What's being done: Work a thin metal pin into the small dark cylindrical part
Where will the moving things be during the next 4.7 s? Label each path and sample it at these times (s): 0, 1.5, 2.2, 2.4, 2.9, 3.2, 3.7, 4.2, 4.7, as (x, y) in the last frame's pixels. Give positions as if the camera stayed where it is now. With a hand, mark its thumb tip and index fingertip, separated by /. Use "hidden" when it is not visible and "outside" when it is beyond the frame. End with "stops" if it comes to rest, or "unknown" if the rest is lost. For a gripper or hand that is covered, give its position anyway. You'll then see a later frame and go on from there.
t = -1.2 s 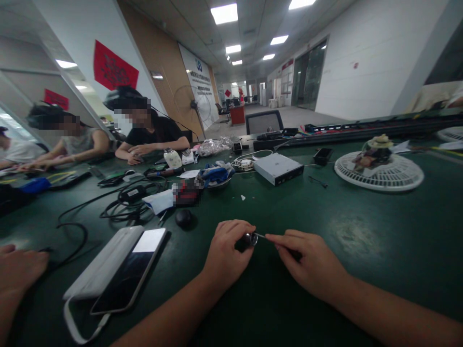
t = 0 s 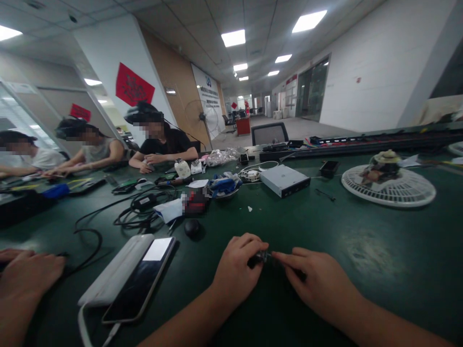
small dark cylindrical part: (259, 258) (269, 273) (259, 250) (250, 242) (253, 247) (252, 247) (254, 250) stops
thin metal pin tool with dark handle: (287, 263) (289, 262) (289, 249) (286, 255) (288, 256) (289, 254) (288, 255) (289, 267) (287, 261)
left hand: (259, 259)/(270, 251) (277, 280)/(281, 268) (265, 257)/(265, 245) (257, 247)/(255, 239) (256, 251)/(260, 242) (254, 252)/(258, 242) (255, 253)/(261, 246) (257, 256)/(264, 250) (256, 257)/(264, 251)
right hand: (289, 268)/(271, 258) (281, 273)/(281, 268) (290, 256)/(285, 254) (287, 259)/(281, 261) (287, 258)/(275, 256) (289, 257)/(277, 254) (288, 261)/(274, 256) (287, 269)/(269, 262) (286, 263)/(271, 259)

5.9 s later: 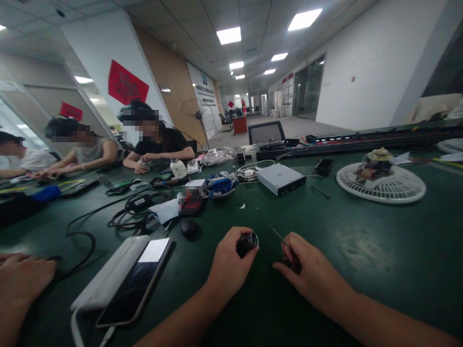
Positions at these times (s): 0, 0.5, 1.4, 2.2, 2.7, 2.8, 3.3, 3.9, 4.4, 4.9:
small dark cylindrical part: (248, 242) (251, 245) (264, 262) (269, 276) (246, 246) (245, 245) (247, 249) (252, 254) stops
thin metal pin tool with dark handle: (287, 247) (283, 253) (303, 254) (293, 248) (282, 245) (282, 250) (283, 260) (283, 257) (284, 266) (284, 257)
left hand: (255, 248)/(254, 235) (257, 252)/(258, 238) (273, 274)/(277, 257) (276, 279)/(286, 269) (249, 249)/(248, 241) (248, 248)/(247, 241) (248, 253)/(251, 246) (251, 256)/(255, 251) (252, 255)/(257, 252) (251, 257)/(258, 253)
right hand: (281, 263)/(290, 265) (286, 269)/(293, 271) (283, 262)/(306, 271) (280, 273)/(290, 263) (285, 253)/(279, 248) (284, 256)/(278, 254) (283, 265)/(269, 261) (284, 264)/(269, 260) (284, 268)/(271, 265) (285, 262)/(272, 259)

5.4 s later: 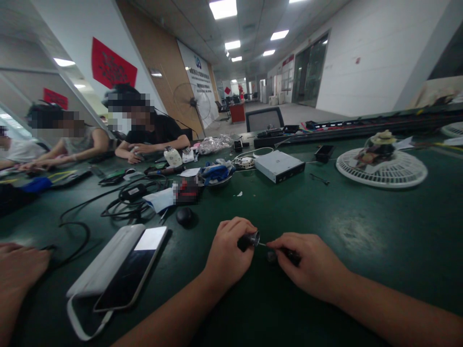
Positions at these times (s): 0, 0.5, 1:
small dark cylindrical part: (249, 240) (242, 229) (259, 251)
thin metal pin tool with dark handle: (280, 250) (274, 252) (298, 235)
left hand: (248, 242)/(256, 237) (247, 232)/(246, 223) (261, 255)/(267, 246)
right hand: (280, 253)/(267, 250) (277, 266)/(282, 267) (275, 251)/(301, 251)

